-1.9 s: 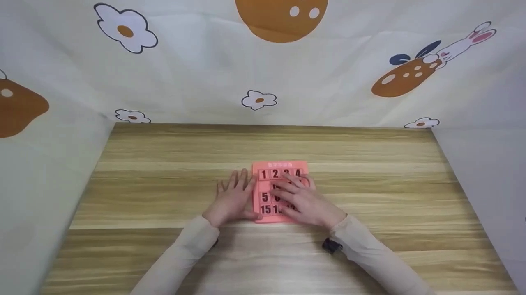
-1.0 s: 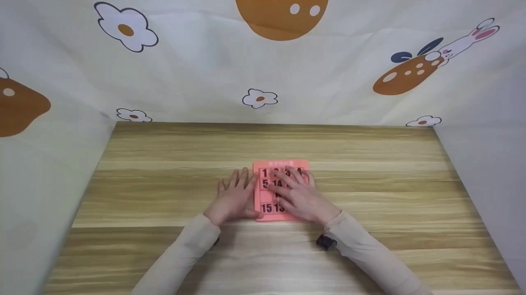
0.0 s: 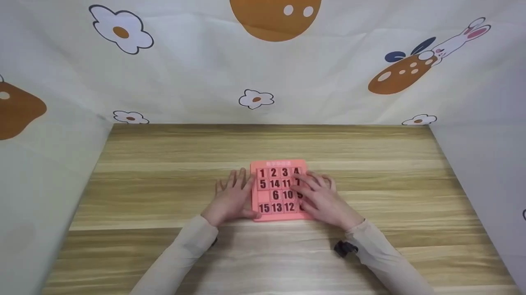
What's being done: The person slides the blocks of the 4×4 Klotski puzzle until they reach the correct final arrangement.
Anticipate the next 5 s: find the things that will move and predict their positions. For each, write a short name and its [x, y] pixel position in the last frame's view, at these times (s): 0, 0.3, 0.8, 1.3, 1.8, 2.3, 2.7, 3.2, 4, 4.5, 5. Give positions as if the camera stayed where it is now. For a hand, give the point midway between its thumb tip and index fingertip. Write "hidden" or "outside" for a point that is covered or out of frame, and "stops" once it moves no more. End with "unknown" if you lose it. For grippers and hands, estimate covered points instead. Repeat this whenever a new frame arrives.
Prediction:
pink number 15 tile: [264, 208] [264, 208] [264, 208] [264, 208] [264, 208] [264, 208] [264, 196] stops
pink number 13 tile: [277, 207] [277, 207] [277, 207] [277, 207] [277, 207] [277, 207] [277, 207] [269, 209] [264, 208] stops
pink number 12 tile: [289, 207] [289, 207] [289, 207] [289, 207] [289, 207] [289, 207] [289, 207] [289, 207] [276, 208] stops
pink number 10 tile: [288, 195] [288, 195] [288, 195] [288, 195] hidden hidden hidden hidden [288, 195] [289, 207] [288, 207]
right hand: [291, 196] [296, 196] [299, 197] [294, 202] [273, 216] [270, 221] [268, 210] [275, 217] [281, 214] [287, 211] [280, 203]

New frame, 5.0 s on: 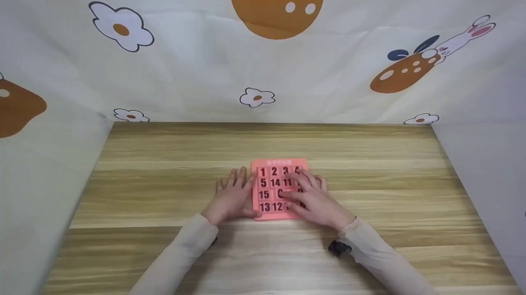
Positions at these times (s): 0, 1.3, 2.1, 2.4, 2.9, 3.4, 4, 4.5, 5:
pink number 6 tile: [281, 194] [288, 194] [288, 194] [288, 194] [288, 194] [288, 193] [287, 182] stops
pink number 14 tile: [275, 183] [275, 183] [276, 195] [276, 195] [276, 195] [276, 195] [277, 195] [288, 195] [288, 194]
pink number 11 tile: [288, 182] [288, 182] [288, 182] [286, 183] [286, 182] [275, 183] [275, 183] [275, 183] [276, 194]
right hand: [281, 202] [277, 193] [284, 192] [278, 196] [285, 192] [285, 203] [279, 201] [279, 199] [277, 207]

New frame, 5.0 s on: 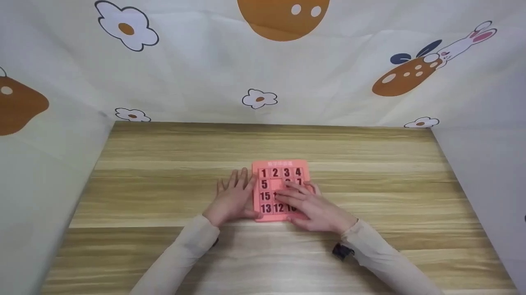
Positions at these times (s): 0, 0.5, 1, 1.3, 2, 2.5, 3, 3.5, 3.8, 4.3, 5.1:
pink number 6 tile: [288, 183] [277, 184] stops
pink number 7 tile: [299, 183] [299, 183] [299, 183] [289, 183] stops
pink number 9 tile: hidden hidden [301, 195] [301, 195] [301, 195] [301, 195] [302, 194] [301, 192] [300, 183] stops
pink number 8 tile: hidden hidden [304, 206] [304, 206] [304, 206] [304, 206] [304, 206] [304, 206] [304, 206] [301, 194] [301, 194]
right hand: [278, 208] [275, 199] [298, 190] [292, 195] [303, 196] [306, 208] [304, 208] [303, 206] [302, 200] [304, 208] [292, 204]

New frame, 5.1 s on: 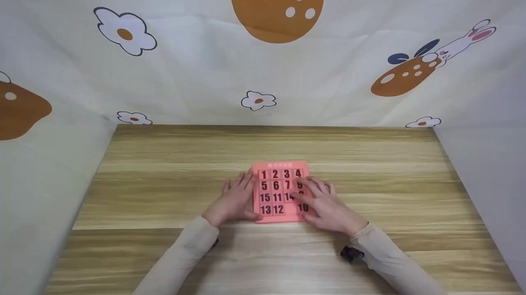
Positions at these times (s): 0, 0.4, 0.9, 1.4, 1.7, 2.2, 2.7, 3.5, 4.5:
pink number 5 tile: [265, 186] [265, 186] [265, 186] [265, 186] [265, 186] [265, 186] [265, 197] stops
pink number 15 tile: [265, 197] [265, 197] [265, 197] [265, 197] [266, 197] hidden hidden [277, 197] [277, 197]
pink number 14 tile: [289, 197] [290, 209] stops
pink number 11 tile: [277, 197] [277, 197] [277, 197] [288, 197] hidden hidden hidden [290, 197] [290, 197]
pink number 7 tile: [288, 185] [288, 185] [288, 185] [288, 185] [288, 185] [288, 185] [288, 185] [287, 185] [277, 185]
right hand: [292, 206] [293, 215] [281, 213] [283, 206] [268, 211] [270, 204] [269, 208] [284, 194] [299, 199]

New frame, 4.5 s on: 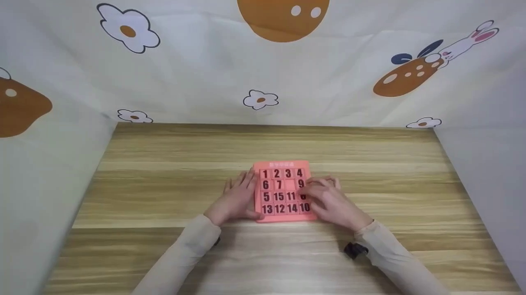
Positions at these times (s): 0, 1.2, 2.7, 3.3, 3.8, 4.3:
pink number 6 tile: [265, 185] [265, 185] [265, 185] [265, 185] [265, 185] [281, 184]
pink number 9 tile: [301, 184] [289, 185] [289, 184] hidden hidden hidden
right hand: [301, 199] [301, 194] [294, 196] [280, 198] [276, 197] [274, 200]

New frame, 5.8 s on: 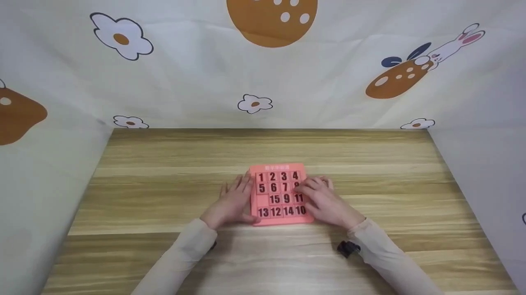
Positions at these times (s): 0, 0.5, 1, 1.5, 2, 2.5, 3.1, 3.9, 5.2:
pink number 15 tile: [275, 199] [275, 199] [275, 199] [275, 199] [275, 199] [276, 211] stops
pink number 13 tile: [263, 213] [263, 213] [263, 208] [263, 200] stops
pink number 12 tile: [276, 212] [276, 212] [276, 212] [276, 212] [270, 212] [263, 213] stops
pink number 14 tile: [288, 211] [288, 211] [288, 211] [288, 211] [288, 211] [288, 211] [288, 211] [288, 211] [300, 211]
pink number 11 tile: [299, 198] [299, 198] [299, 198] [299, 198] [299, 198] [299, 198] [299, 198] [298, 198] [287, 198]
pink number 9 tile: [287, 198] [287, 198] [287, 198] [287, 198] [287, 198] [287, 198] [275, 200] stops
right hand: [295, 199] [279, 211] [270, 216] [280, 216] [277, 220] [275, 218] [281, 210] [299, 207] [300, 213]

